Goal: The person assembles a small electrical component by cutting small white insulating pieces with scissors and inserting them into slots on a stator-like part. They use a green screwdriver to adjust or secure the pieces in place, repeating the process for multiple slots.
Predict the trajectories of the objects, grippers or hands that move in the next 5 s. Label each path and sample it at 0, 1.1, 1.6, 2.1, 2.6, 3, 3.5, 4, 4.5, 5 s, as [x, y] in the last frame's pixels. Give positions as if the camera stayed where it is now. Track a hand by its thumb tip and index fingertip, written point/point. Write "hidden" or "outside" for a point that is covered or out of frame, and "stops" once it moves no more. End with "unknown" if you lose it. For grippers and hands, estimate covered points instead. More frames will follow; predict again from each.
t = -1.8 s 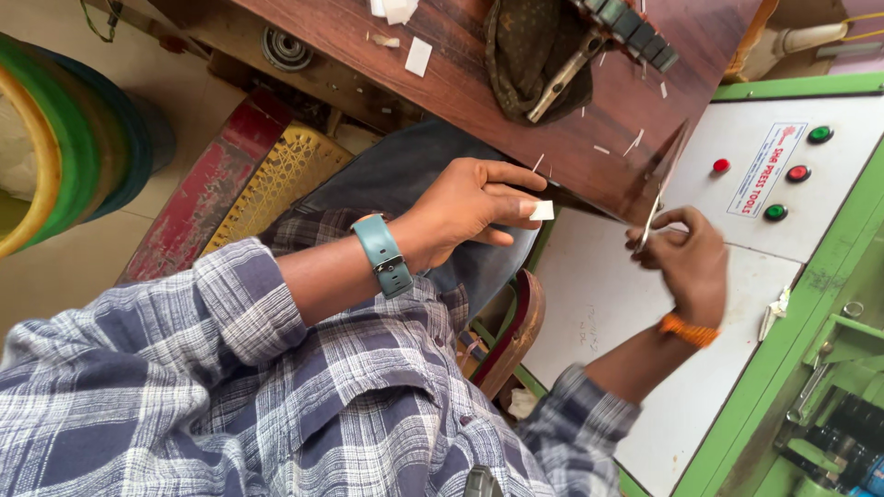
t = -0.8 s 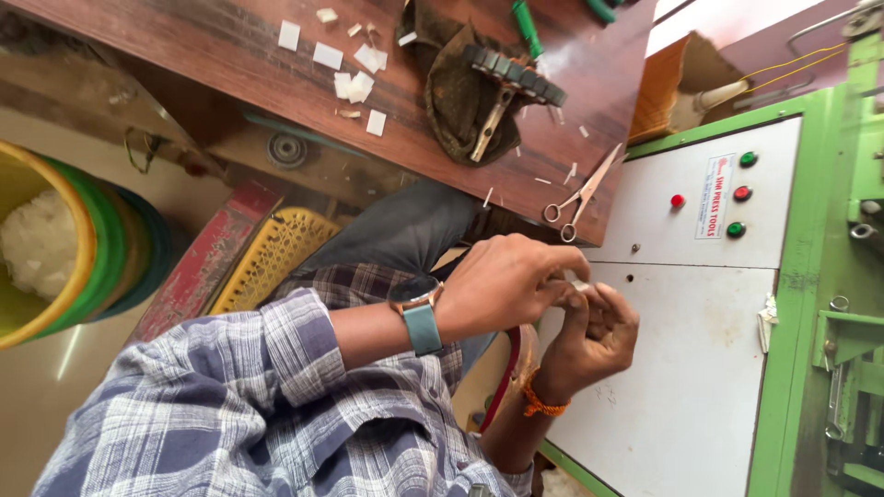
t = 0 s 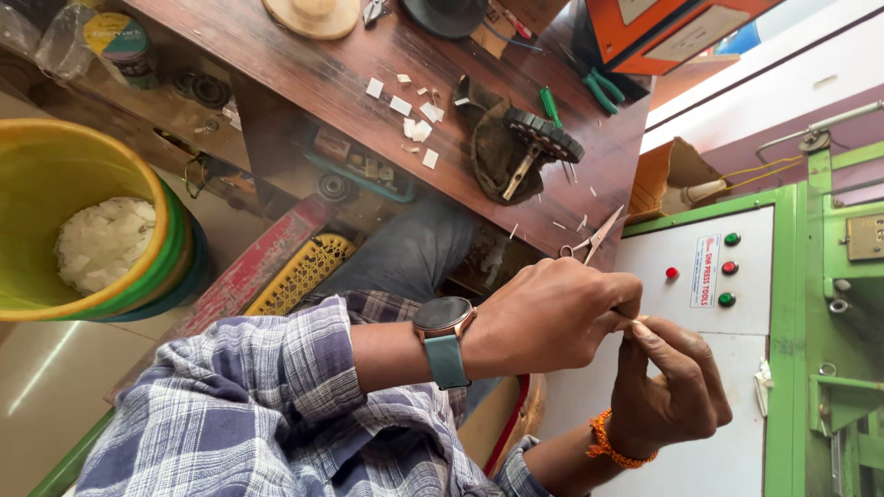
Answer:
small white insulating piece: [637, 320] hidden hidden hidden hidden [600, 226] [611, 242] hidden hidden hidden
left hand: [620, 324]/[621, 314] [597, 257]/[585, 246] [618, 259]/[612, 250] [591, 251]/[587, 252] [584, 248]/[578, 236] [601, 249]/[607, 228] [605, 254]/[603, 245] [606, 262]/[598, 256] [598, 265]/[590, 255] [600, 253]/[596, 236]
right hand: [633, 312]/[646, 327] [606, 265]/[606, 263] [619, 271]/[627, 282] [595, 259]/[604, 266] [591, 259]/[586, 254] [603, 260]/[610, 247] [617, 261]/[619, 261] [607, 280]/[617, 290] [600, 278]/[614, 282] [607, 271]/[606, 274]

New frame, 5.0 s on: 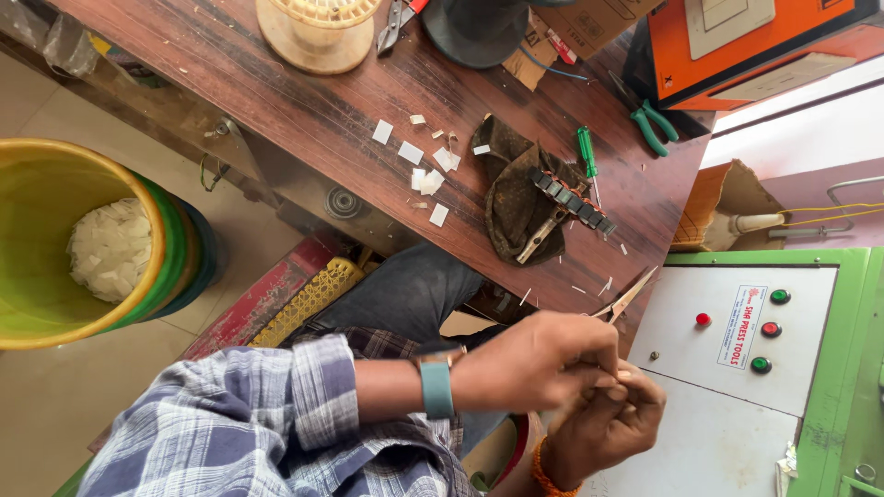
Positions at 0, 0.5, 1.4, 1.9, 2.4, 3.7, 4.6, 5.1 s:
small white insulating piece: hidden hidden [556, 409] [565, 410] [557, 266] stops
slotted stator with copper windings and shaft: [570, 203] [570, 203] [561, 201] [552, 208] [543, 208] [551, 215] stops
green screwdriver: [590, 162] [590, 162] [590, 162] [590, 162] [590, 162] [636, 222] [606, 268] [590, 272]
left hand: [607, 389]/[606, 367] [554, 392]/[578, 376] [598, 252]/[629, 234] [514, 233]/[550, 198] [523, 219]/[567, 174] [538, 241]/[572, 212] [546, 232]/[567, 204] [548, 232]/[570, 208]
right hand: [617, 385]/[617, 377] [581, 387]/[581, 400] [558, 416]/[554, 409] [565, 416]/[564, 412] [589, 242]/[598, 237] [628, 225]/[658, 204] [596, 264]/[646, 271] [577, 262]/[614, 274]

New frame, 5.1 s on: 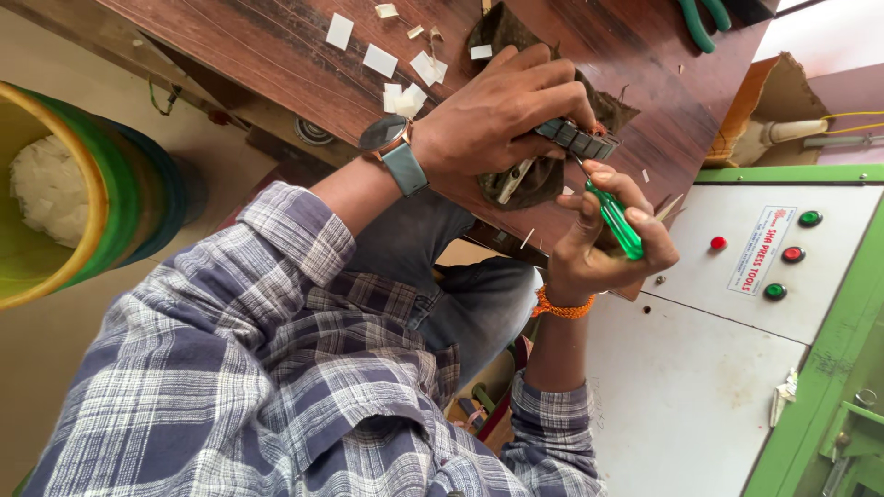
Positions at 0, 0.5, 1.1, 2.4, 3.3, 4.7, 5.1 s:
small white insulating piece: [568, 192] [568, 192] [568, 192] [559, 196] [621, 203] [607, 166] [603, 174]
slotted stator with copper windings and shaft: [564, 135] [560, 143] [560, 146] [555, 142] [562, 143] [582, 142] [581, 150]
green screwdriver: [608, 210] [641, 233] [627, 219] [622, 154] stops
left hand: [557, 155]/[587, 125] [551, 170]/[581, 134] [549, 161]/[578, 132] [537, 157]/[563, 123] [547, 141]/[594, 118] [585, 162]/[610, 124] [590, 167]/[592, 135]
right hand: [591, 194]/[636, 209] [640, 231]/[689, 248] [623, 206]/[666, 219] [564, 206]/[581, 183] [621, 211]/[628, 200] [614, 164]/[631, 163] [608, 171]/[626, 178]

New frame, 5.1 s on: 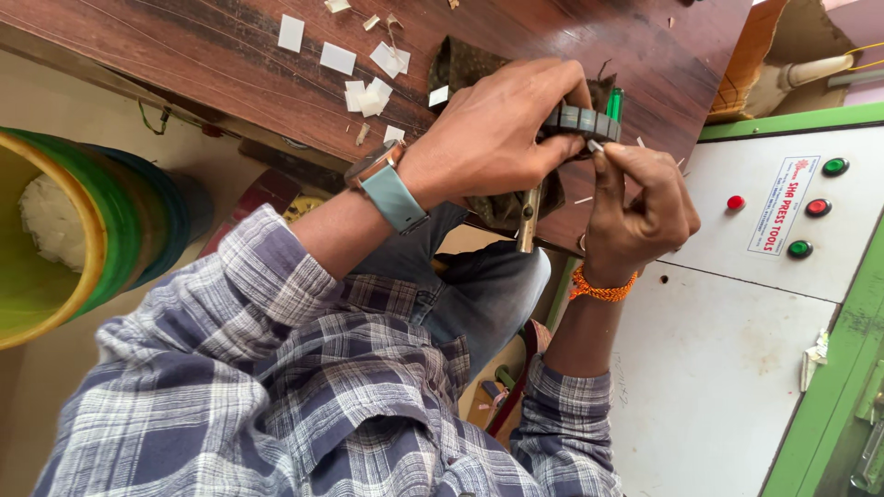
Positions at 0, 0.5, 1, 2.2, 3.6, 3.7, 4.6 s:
small white insulating piece: [594, 146] [583, 154] [579, 158] [582, 155] [560, 169] [553, 165] hidden
slotted stator with copper windings and shaft: [564, 126] [563, 137] [560, 139] [560, 140] [549, 148] [542, 143] [526, 147]
left hand: [575, 143]/[573, 108] [571, 158]/[577, 106] [567, 164]/[572, 112] [561, 162]/[581, 113] [540, 172]/[560, 134] [537, 166]/[551, 126] [515, 168]/[523, 114]
right hand: [597, 144]/[616, 150] [589, 154]/[595, 158] [583, 162]/[592, 162] [587, 167]/[586, 157] [555, 170]/[599, 176] [537, 171]/[602, 160] [532, 184]/[562, 139]

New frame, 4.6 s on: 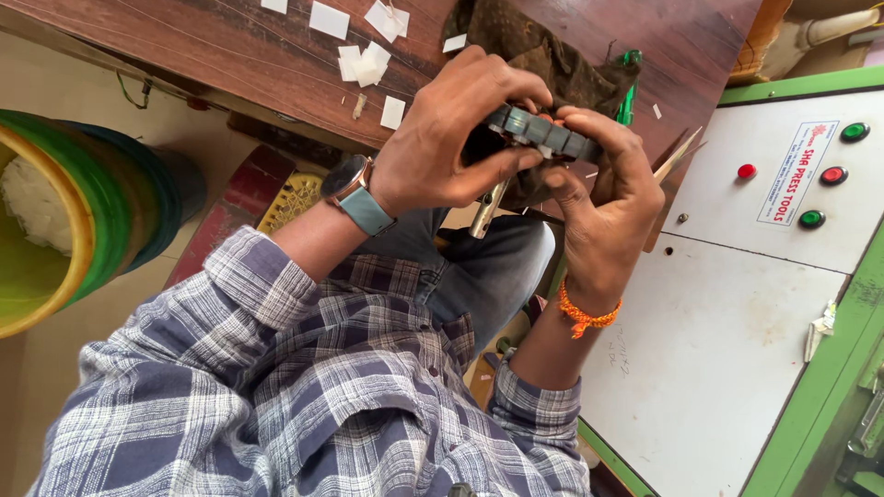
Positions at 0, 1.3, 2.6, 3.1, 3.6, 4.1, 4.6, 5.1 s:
slotted stator with copper windings and shaft: [537, 134] [559, 133] [543, 149] [530, 173] [547, 139] [553, 147] stops
green screwdriver: [626, 108] [626, 108] [626, 108] [626, 108] [626, 108] [626, 108] [819, 168] [660, 180]
left hand: [525, 154]/[536, 101] [558, 155]/[563, 110] [534, 175]/[541, 124] [517, 205]/[531, 178] [526, 166]/[550, 127] [524, 172]/[568, 115] [533, 174]/[571, 138] [540, 179]/[567, 135]
right hand: [544, 172]/[573, 124] [573, 161]/[618, 148] [565, 166]/[602, 144] [562, 191]/[585, 185] [674, 105]/[669, 92] [614, 170]/[643, 100] [837, 210]/[862, 196] [654, 201]/[773, 204]

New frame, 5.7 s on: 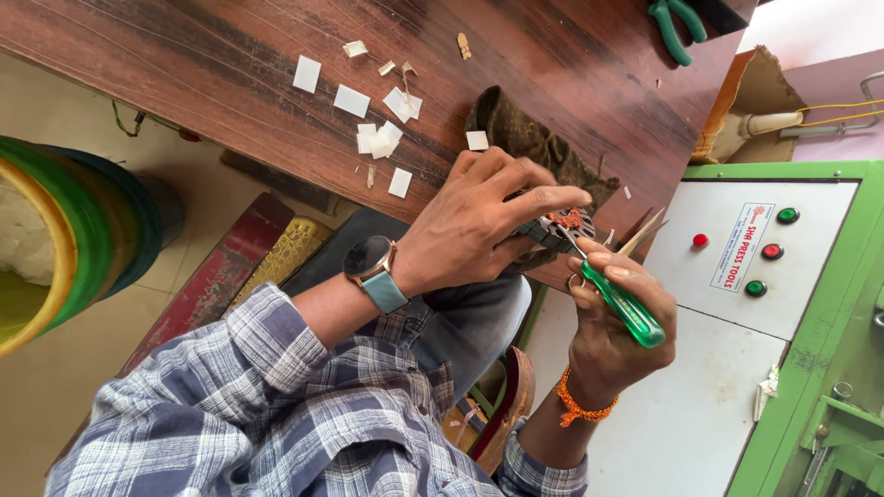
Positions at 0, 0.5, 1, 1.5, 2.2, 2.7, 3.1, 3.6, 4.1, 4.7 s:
slotted stator with copper windings and shaft: [550, 221] [544, 219] [543, 207] [546, 192] [549, 186] [539, 184] [537, 183] [548, 183] [533, 163] [540, 188]
green screwdriver: [610, 294] [648, 300] [697, 337] [671, 233] [653, 246] [665, 278] [658, 249] [655, 273] [602, 260] [653, 248]
left hand: [542, 242]/[575, 199] [521, 245]/[560, 217] [538, 219]/[562, 191] [531, 211]/[555, 164] [554, 202]/[579, 165] [541, 205]/[561, 167] [539, 210]/[558, 170] [546, 201]/[593, 148] [524, 178]/[578, 100] [537, 199]/[574, 166]
right hand: [580, 285]/[618, 269] [626, 284]/[665, 279] [687, 344]/[719, 325] [647, 225]/[679, 213] [628, 229]/[659, 215] [674, 262]/[721, 240] [656, 239]/[701, 214] [620, 240]/[654, 238] [575, 234]/[606, 220] [630, 226]/[664, 202]

